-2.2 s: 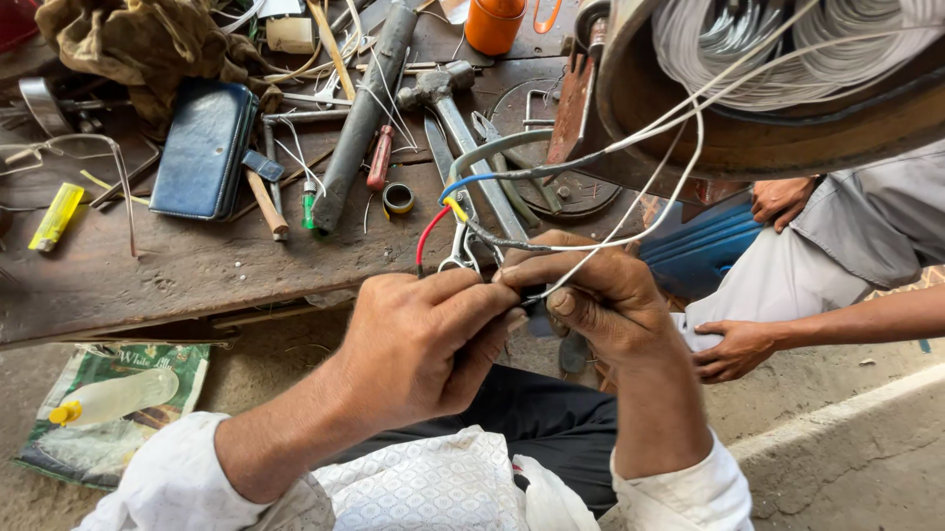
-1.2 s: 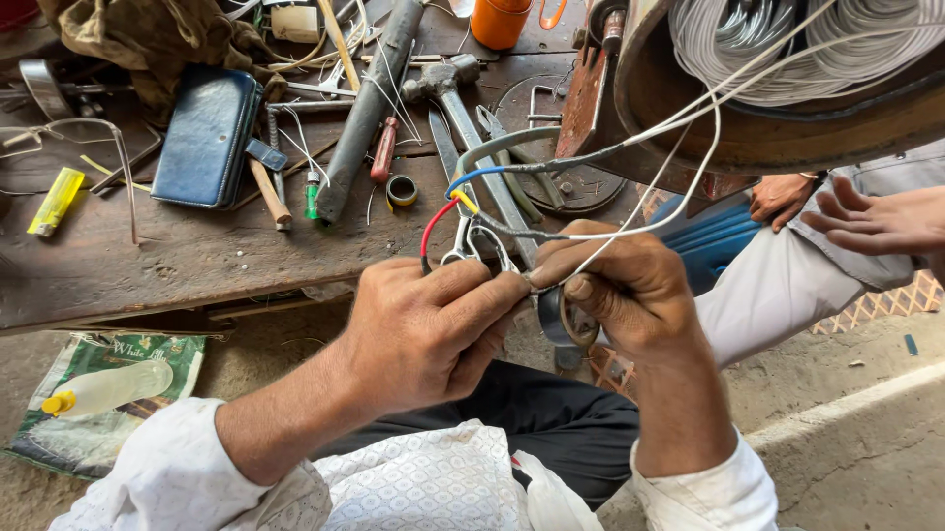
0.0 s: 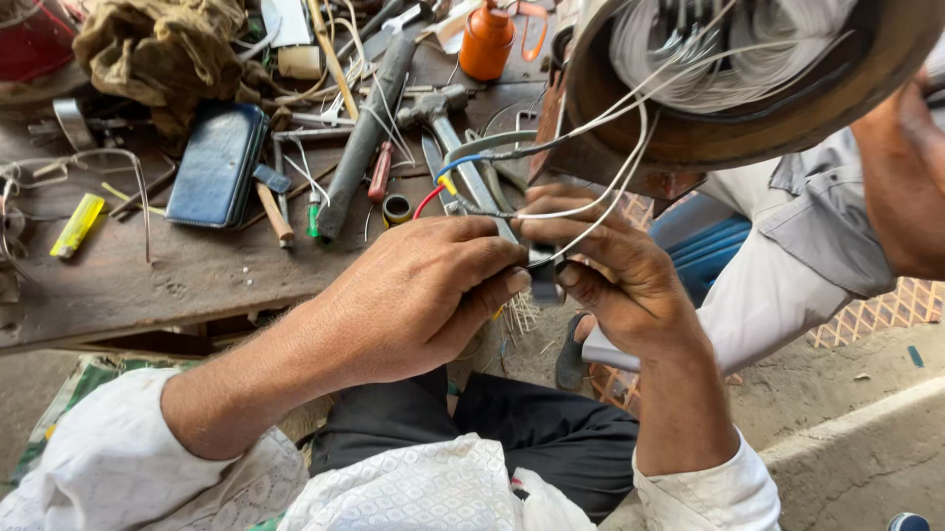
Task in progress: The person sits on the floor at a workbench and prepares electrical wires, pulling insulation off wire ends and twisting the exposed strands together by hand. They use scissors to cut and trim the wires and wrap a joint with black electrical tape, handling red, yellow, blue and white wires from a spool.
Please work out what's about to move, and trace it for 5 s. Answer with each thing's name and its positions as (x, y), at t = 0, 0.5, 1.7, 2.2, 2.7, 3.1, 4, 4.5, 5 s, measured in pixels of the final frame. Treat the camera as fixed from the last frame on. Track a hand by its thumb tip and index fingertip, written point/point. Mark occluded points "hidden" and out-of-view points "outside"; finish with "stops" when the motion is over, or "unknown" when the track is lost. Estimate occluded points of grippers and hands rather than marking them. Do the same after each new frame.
black electrical tape roll: (546, 277) (574, 292) (568, 290) (522, 240) (515, 224) (551, 261) (538, 228) (545, 231) (572, 283)
red and white wire with taped joint: (424, 207) (412, 211) (420, 230) (416, 229) (427, 239) (439, 238) (421, 239) (452, 216) (452, 209)
left hand: (517, 289)/(518, 264) (503, 284)/(527, 245) (512, 296)/(526, 256) (509, 282)/(507, 267) (522, 290)/(506, 288) (535, 302)/(520, 297) (516, 297)/(527, 266) (545, 282)/(517, 297) (539, 281)/(522, 284)
right hand: (551, 278)/(533, 231) (594, 260)/(556, 246) (610, 260)/(556, 240) (559, 286)/(567, 216) (538, 262)/(549, 244) (581, 243)/(542, 225) (591, 265)/(561, 219) (591, 236)/(545, 195) (576, 265)/(551, 249)

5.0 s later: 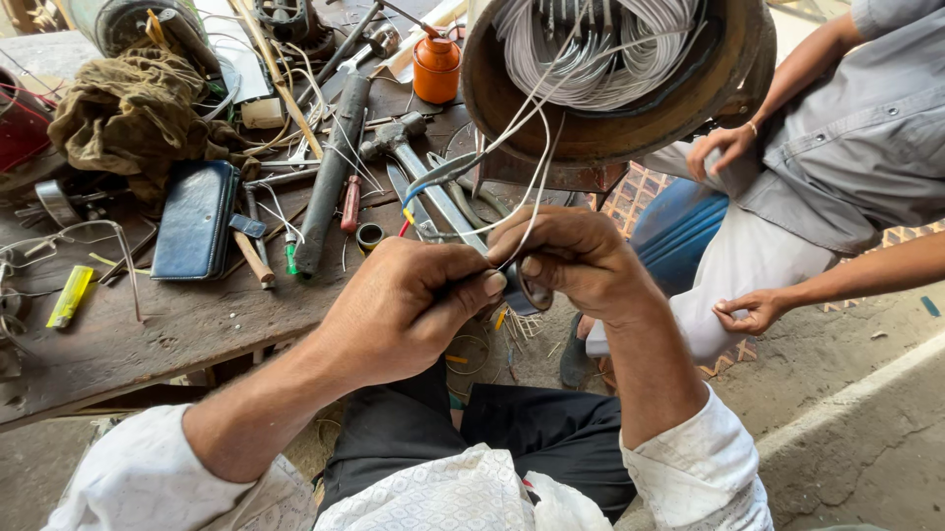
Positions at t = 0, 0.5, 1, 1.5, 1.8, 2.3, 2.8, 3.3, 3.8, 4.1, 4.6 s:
black electrical tape roll: (530, 283) (529, 243) (524, 271) (551, 266) (496, 234) (518, 248) (516, 250) (548, 259) (525, 242) (538, 247) (564, 243)
red and white wire with taped joint: (405, 230) (378, 254) (387, 253) (363, 226) (371, 249) (383, 250) (383, 253) (357, 224) (376, 253) (455, 293) (468, 307)
left hand: (495, 286)/(484, 291) (483, 298)/(490, 264) (502, 296)/(497, 278) (464, 274)/(485, 236) (477, 298)/(492, 256) (492, 302)/(498, 267) (495, 296)/(493, 271) (461, 268)/(475, 235) (480, 299)/(487, 257) (473, 302)/(472, 235) (441, 344)/(439, 328)
right hand: (530, 265)/(505, 254) (593, 230)/(526, 226) (539, 235)/(502, 236) (555, 222)/(526, 227) (563, 243)/(524, 208) (549, 197)/(498, 205) (545, 228)/(512, 215) (542, 223)/(517, 228) (520, 223)/(517, 229) (568, 226)/(540, 225) (555, 285)/(565, 266)

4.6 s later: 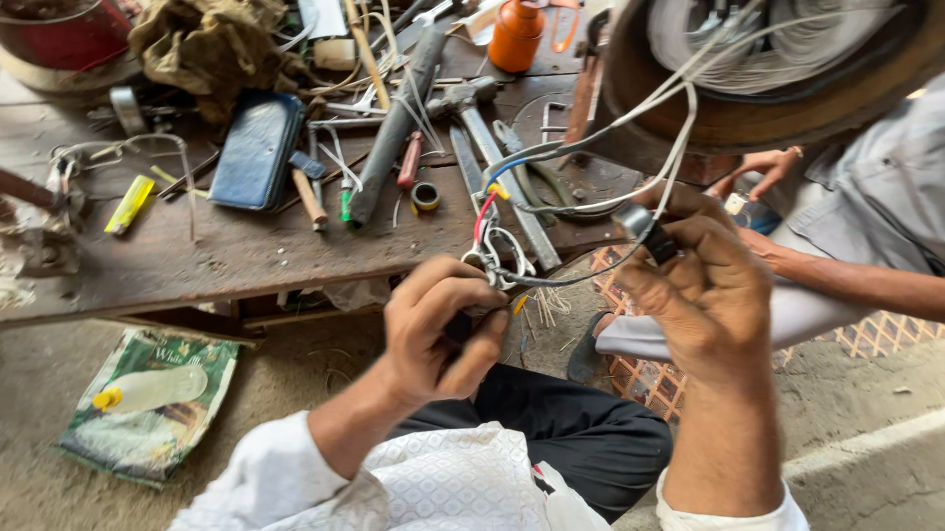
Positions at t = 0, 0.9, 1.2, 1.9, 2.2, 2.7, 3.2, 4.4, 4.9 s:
black electrical tape roll: (645, 232) (610, 244) (623, 251) (569, 232) (590, 248) (588, 268) (573, 227) (560, 219) (592, 263)
red and white wire with taped joint: (532, 280) (480, 263) (483, 261) (506, 273) (504, 271) (507, 248) (507, 264) (499, 253) (507, 259)
left hand: (497, 313)/(499, 297) (581, 258)/(571, 234) (578, 262)/(563, 248) (567, 241)/(561, 202) (578, 243)/(595, 203) (592, 256)/(602, 257) (574, 250)/(557, 246) (565, 248)/(540, 239) (580, 255)/(591, 219)
right hand: (627, 273)/(642, 255) (591, 275)/(615, 251) (649, 294)/(631, 249) (624, 230)/(617, 194) (614, 235)/(608, 214) (619, 235)/(609, 210) (600, 231)/(616, 202) (599, 239)/(608, 210) (609, 243)/(596, 220)

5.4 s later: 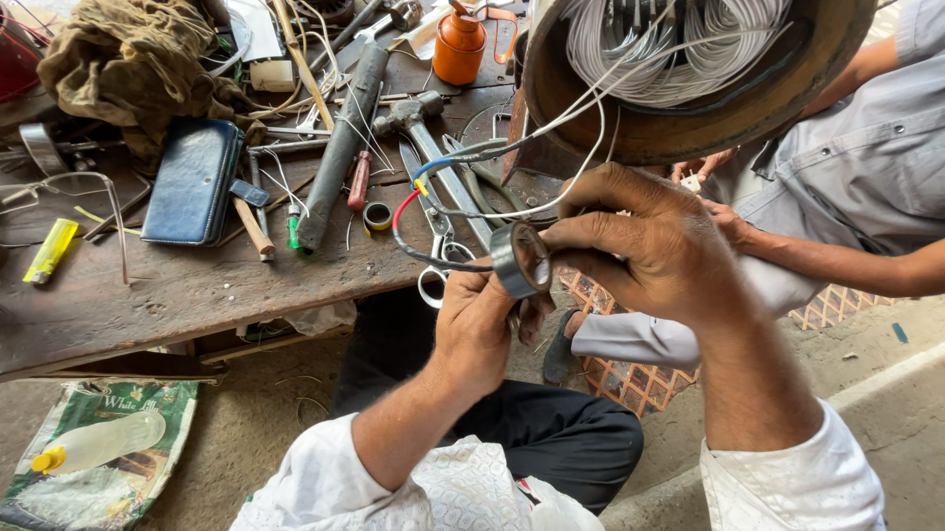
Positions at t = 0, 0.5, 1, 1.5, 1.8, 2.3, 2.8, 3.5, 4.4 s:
black electrical tape roll: (521, 261) (515, 249) (551, 301) (515, 237) (520, 262) (545, 307) (501, 245) (530, 301) (496, 279)
red and white wire with taped joint: (455, 265) (466, 294) (471, 289) (468, 270) (479, 292) (469, 295) (449, 276) (455, 285) (438, 292)
left hand: (515, 268)/(539, 280) (521, 267)/(498, 268) (541, 290)/(546, 267) (511, 264)/(507, 258) (522, 285)/(512, 262) (536, 300)/(545, 278) (500, 283)/(483, 263) (521, 292)/(524, 264) (491, 278)/(481, 254)
right hand: (551, 265)/(547, 232) (539, 261)/(557, 232) (559, 268)/(544, 248) (550, 259)/(553, 230) (540, 263)/(556, 242) (553, 272)/(542, 250) (526, 270)/(543, 240) (540, 271)/(522, 250) (514, 281)/(522, 253)

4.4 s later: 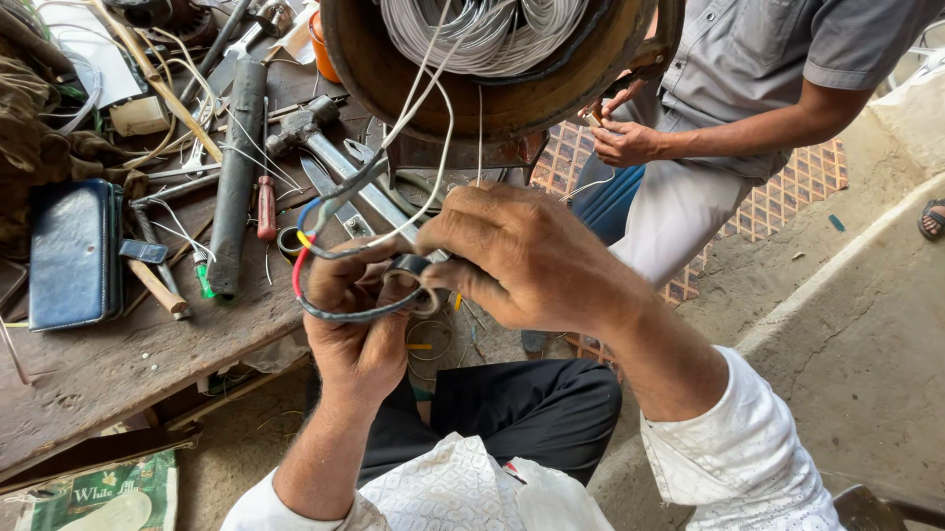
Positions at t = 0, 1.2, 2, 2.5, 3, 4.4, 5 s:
black electrical tape roll: (415, 283) (419, 293) (360, 287) (403, 311) (383, 326) (378, 327) (400, 283)
red and white wire with taped joint: (350, 316) (358, 322) (316, 293) (349, 317) (337, 310) (333, 299) (348, 320)
left hand: (412, 283)/(393, 262) (420, 290)/(405, 257) (355, 292)/(360, 283) (395, 306)/(375, 270) (387, 319)/(408, 318) (384, 320)/(408, 317) (407, 309)/(384, 307)
right hand: (429, 283)/(428, 253) (433, 295)/(427, 257) (421, 289)/(416, 263) (418, 301)/(402, 269) (443, 301)/(415, 278) (443, 302)/(412, 280) (408, 294)/(444, 277)

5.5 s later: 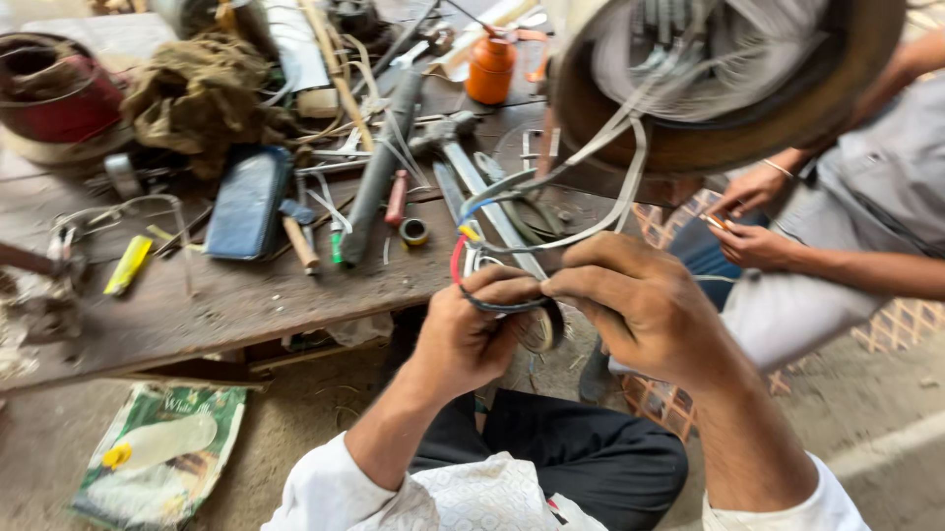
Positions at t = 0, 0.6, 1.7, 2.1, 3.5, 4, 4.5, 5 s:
black electrical tape roll: (542, 324) (545, 320) (541, 342) (551, 281) (542, 324) (512, 281) (509, 341) (479, 361)
red and white wire with taped joint: (499, 307) (490, 294) (498, 315) (497, 289) (496, 299) (478, 301) (486, 321) (471, 319)
left hand: (527, 312)/(537, 288) (528, 301)/(536, 315) (540, 326)/(558, 327) (533, 300)/(519, 298) (527, 307)/(530, 326) (495, 324)/(486, 289) (503, 323)/(518, 291) (482, 347)/(496, 338)
right hand: (572, 306)/(555, 285) (562, 315)/(561, 284) (575, 318)/(553, 291) (553, 306)/(559, 281) (561, 326)/(553, 294) (513, 304)/(560, 321) (528, 323)/(532, 301) (524, 336)/(516, 308)

